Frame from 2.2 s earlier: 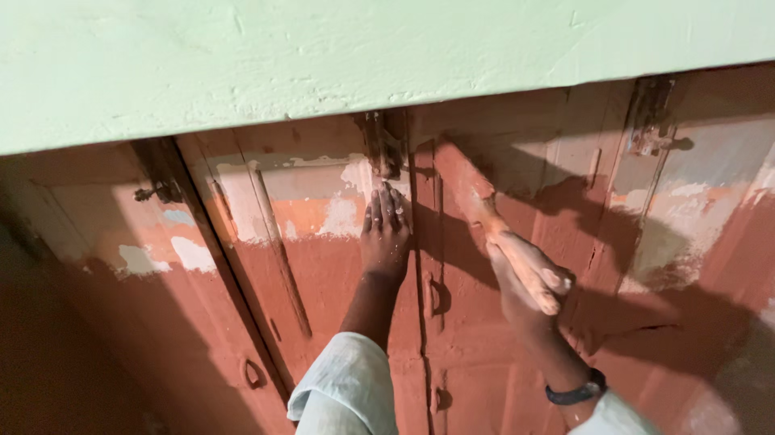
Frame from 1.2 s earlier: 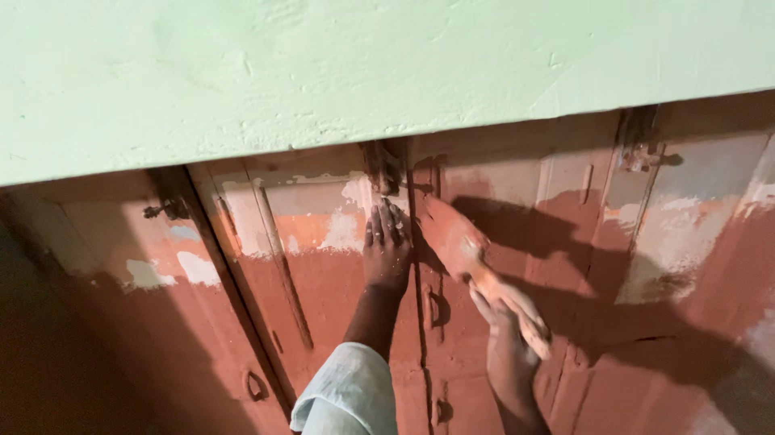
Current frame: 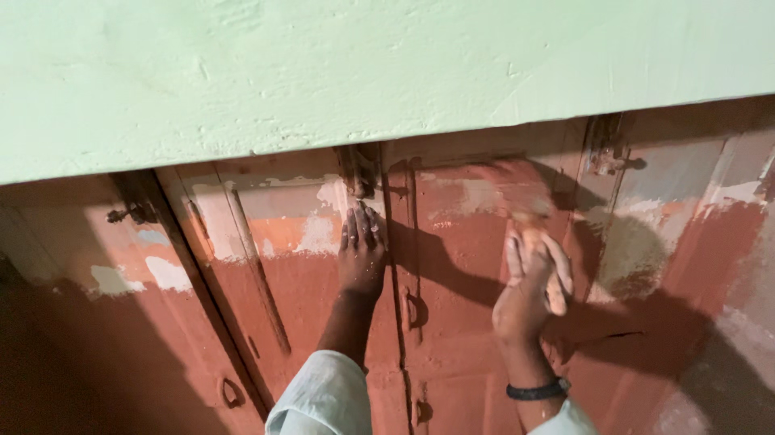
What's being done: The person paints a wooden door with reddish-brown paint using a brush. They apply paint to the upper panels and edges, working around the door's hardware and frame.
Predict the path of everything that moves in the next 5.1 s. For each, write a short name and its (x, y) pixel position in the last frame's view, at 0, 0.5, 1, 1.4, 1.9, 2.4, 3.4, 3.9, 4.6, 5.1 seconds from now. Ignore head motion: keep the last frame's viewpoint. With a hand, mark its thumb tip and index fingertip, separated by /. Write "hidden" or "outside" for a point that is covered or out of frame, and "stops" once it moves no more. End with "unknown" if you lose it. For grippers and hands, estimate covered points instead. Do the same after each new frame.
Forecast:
wide paintbrush with wooden handle: (530, 230) (430, 238) (525, 228) (430, 236) (480, 231) (436, 228) (429, 281) (460, 279) (424, 292) (533, 232)
right hand: (539, 252)/(539, 237) (450, 261)/(439, 255) (523, 255)/(522, 242) (451, 259)/(437, 250) (478, 263)/(480, 248) (444, 267)/(438, 250) (445, 316)/(432, 303) (466, 298)/(463, 289) (433, 324)/(421, 316) (522, 257)/(521, 249)

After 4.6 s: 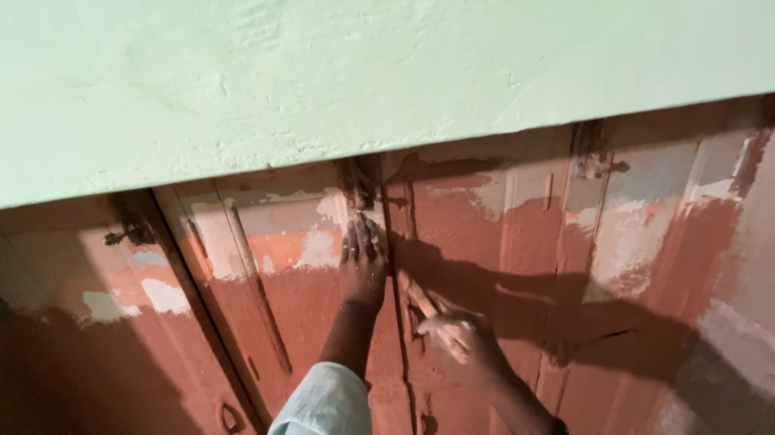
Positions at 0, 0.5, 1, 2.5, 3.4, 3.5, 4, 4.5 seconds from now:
wide paintbrush with wooden handle: (424, 302) (527, 237) (418, 256) (550, 397) (515, 423) (507, 418) (526, 415) (525, 405)
left hand: (374, 244)/(369, 213) (370, 246)/(362, 211) (365, 241)/(359, 209) (426, 426)/(394, 358) outside outside outside/(541, 430) outside/(530, 417)
right hand: (434, 334)/(422, 327) (518, 262)/(517, 254) (426, 277)/(421, 275) outside/(610, 425) outside/(523, 402) outside/(510, 411) outside/(505, 418) outside/(506, 405)

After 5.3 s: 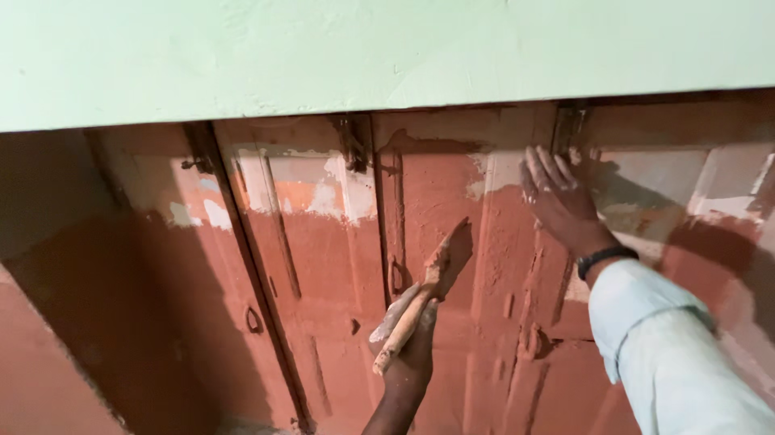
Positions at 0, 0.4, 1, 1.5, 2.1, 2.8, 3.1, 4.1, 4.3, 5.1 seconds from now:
wide paintbrush with wooden handle: (426, 290) (427, 254) (457, 223) (472, 220) (493, 221) (471, 242) (483, 224) (465, 169) (464, 188) (467, 242)
left hand: (429, 306)/(424, 291) (430, 270)/(423, 255) (461, 238)/(450, 220) (474, 239)/(470, 221) (493, 247)/(496, 232) (471, 263)/(484, 236) (480, 252)/(493, 227) (462, 174)/(472, 159) (454, 194)/(467, 177) (453, 268)/(482, 250)
right hand: (537, 214)/(525, 159) (558, 182)/(544, 148) (559, 180)/(549, 149) (533, 182)/(528, 151) (541, 193)/(520, 153) (530, 184)/(525, 151) (535, 181)/(526, 152) (547, 189)/(524, 155) (552, 188)/(527, 155) (529, 187)/(527, 153)

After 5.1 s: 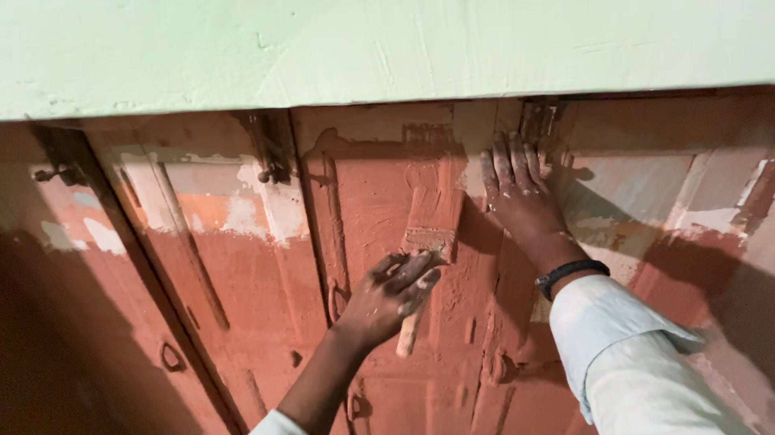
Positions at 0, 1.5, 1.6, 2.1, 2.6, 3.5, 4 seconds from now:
wide paintbrush with wooden handle: (424, 256) (406, 221) (406, 222) (430, 286) (424, 235) (426, 227) (412, 270)
left hand: (409, 285)/(440, 266) (401, 246)/(420, 222) (398, 249)/(417, 227) (417, 314)/(435, 295) (407, 246)/(438, 228) (420, 252)/(436, 229) (397, 290)/(423, 265)
right hand: (492, 190)/(489, 151) (508, 188)/(491, 151) (510, 189)/(492, 151) (497, 188)/(491, 151) (499, 188)/(489, 152) (499, 186)/(488, 151) (488, 197)/(469, 158)

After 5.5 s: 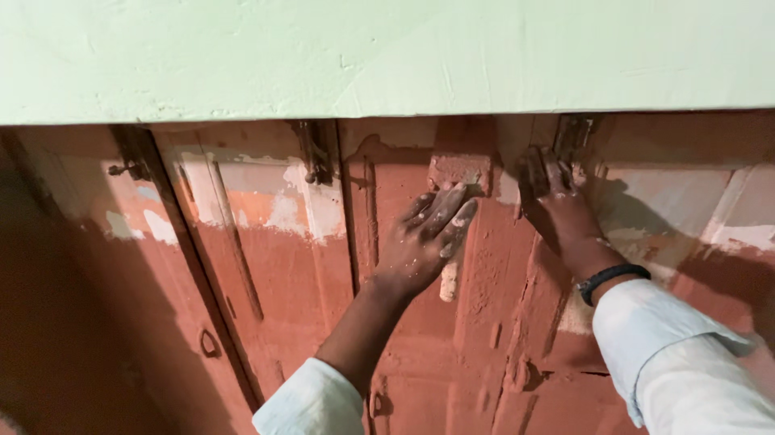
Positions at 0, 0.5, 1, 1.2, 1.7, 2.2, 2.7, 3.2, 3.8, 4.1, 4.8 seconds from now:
wide paintbrush with wooden handle: (457, 202) (438, 292) (401, 234) (371, 229) (382, 246) (409, 281) (351, 270) (379, 244) (379, 282) (374, 280) (358, 198)
left hand: (451, 236)/(470, 206) (423, 305)/(440, 291) (413, 236)/(410, 226) (380, 226)/(378, 216) (388, 263)/(392, 252) (405, 293)/(407, 284) (354, 279)/(347, 264) (380, 261)/(385, 242) (367, 316)/(382, 301) (364, 293)/(381, 285) (354, 225)/(370, 198)
right hand: (547, 191)/(522, 157) (534, 193)/(521, 159) (525, 189)/(515, 157) (530, 193)/(519, 160) (538, 192)/(526, 158) (544, 195)/(529, 160) (544, 194)/(532, 158) (545, 197)/(531, 159) (550, 197)/(533, 159) (556, 198)/(533, 159) (557, 202)/(534, 162)

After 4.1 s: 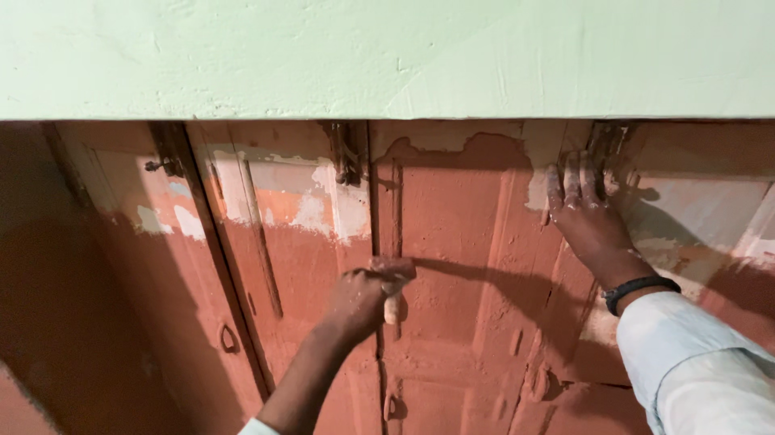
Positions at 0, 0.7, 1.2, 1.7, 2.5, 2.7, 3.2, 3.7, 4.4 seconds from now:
wide paintbrush with wooden handle: (392, 283) (381, 201) (402, 252) (492, 342) (500, 233) (494, 244) (495, 273) (508, 193) (504, 241)
left hand: (382, 295)/(399, 288) (376, 227)/(394, 201) (398, 286)/(415, 255) (486, 363)/(506, 347) (494, 260)/(515, 237) (485, 275)/(509, 258) (476, 283)/(495, 279) (501, 213)/(525, 188) (498, 262)/(516, 252)
right hand: (578, 207)/(556, 167) (579, 211)/(557, 170) (577, 203)/(556, 168) (577, 206)/(553, 171) (572, 211)/(557, 182) (574, 211)/(554, 178) (573, 213)/(549, 185) (559, 215)/(552, 196) (576, 209)/(550, 177)

